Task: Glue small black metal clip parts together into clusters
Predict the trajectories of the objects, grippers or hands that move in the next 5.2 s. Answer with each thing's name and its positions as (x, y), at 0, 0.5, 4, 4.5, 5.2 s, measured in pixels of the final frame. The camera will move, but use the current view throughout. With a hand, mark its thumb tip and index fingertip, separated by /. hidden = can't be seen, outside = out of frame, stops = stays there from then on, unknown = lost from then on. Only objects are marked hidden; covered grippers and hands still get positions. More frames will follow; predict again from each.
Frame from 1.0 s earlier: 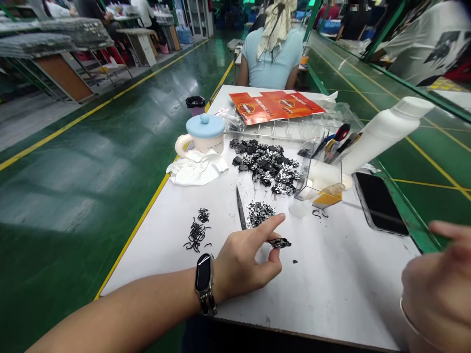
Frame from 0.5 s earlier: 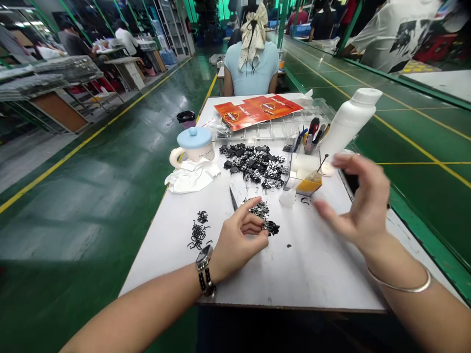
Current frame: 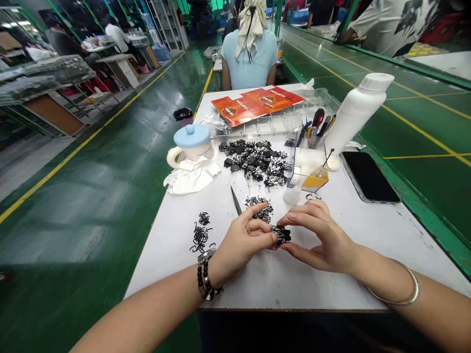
black metal clip cluster: (280, 234) (287, 237) hidden hidden (289, 247)
left hand: (282, 235)/(267, 204) (285, 243)/(287, 214) unknown
right hand: (287, 240)/(287, 215) (296, 245)/(300, 206) unknown

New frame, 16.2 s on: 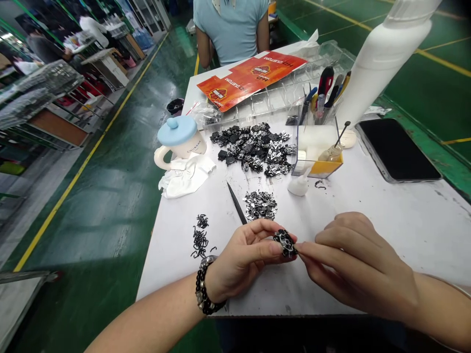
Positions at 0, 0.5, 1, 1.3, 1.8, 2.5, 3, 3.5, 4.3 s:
black metal clip cluster: (286, 244) (286, 244) (284, 244) (291, 254) (293, 256) (290, 253) (288, 248) (288, 249) (285, 245)
left hand: (286, 248)/(285, 233) (284, 248)/(283, 232) (281, 248)/(284, 230) (284, 258)/(290, 232) (280, 261)/(291, 240) (281, 256)/(295, 252) (292, 262)/(289, 246) (289, 256)/(285, 243) (286, 251)/(276, 240)
right hand: (307, 255)/(302, 252) (308, 249)/(300, 252) (309, 253)/(298, 223) (302, 262)/(289, 240) (298, 262)/(295, 251) (292, 255)/(291, 248) (294, 250)/(299, 253) (289, 245)/(300, 252) (309, 215)/(314, 201)

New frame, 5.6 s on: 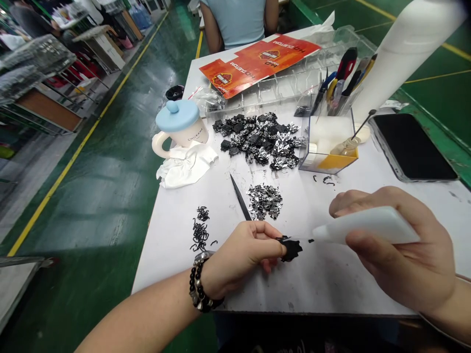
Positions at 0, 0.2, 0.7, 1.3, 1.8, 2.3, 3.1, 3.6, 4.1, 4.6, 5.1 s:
thin black applicator stick: (362, 126) (362, 126) (362, 126) (362, 126) (362, 126) (362, 126) (362, 126) (362, 126) (367, 127) (332, 210) (336, 214)
small white glue bottle: (364, 227) (363, 229) (361, 229) (367, 228) (374, 242) (392, 218) (390, 192) (278, 175) stops
right hand: (342, 232)/(347, 224) (338, 237)/(347, 231) (336, 238)/(344, 233) (345, 237)/(351, 229) (344, 251)/(349, 246) (368, 225)/(368, 224) (372, 191)/(371, 190) (279, 181)/(289, 168) (366, 126)/(378, 101) (339, 204)/(398, 174) (339, 211)/(397, 187)

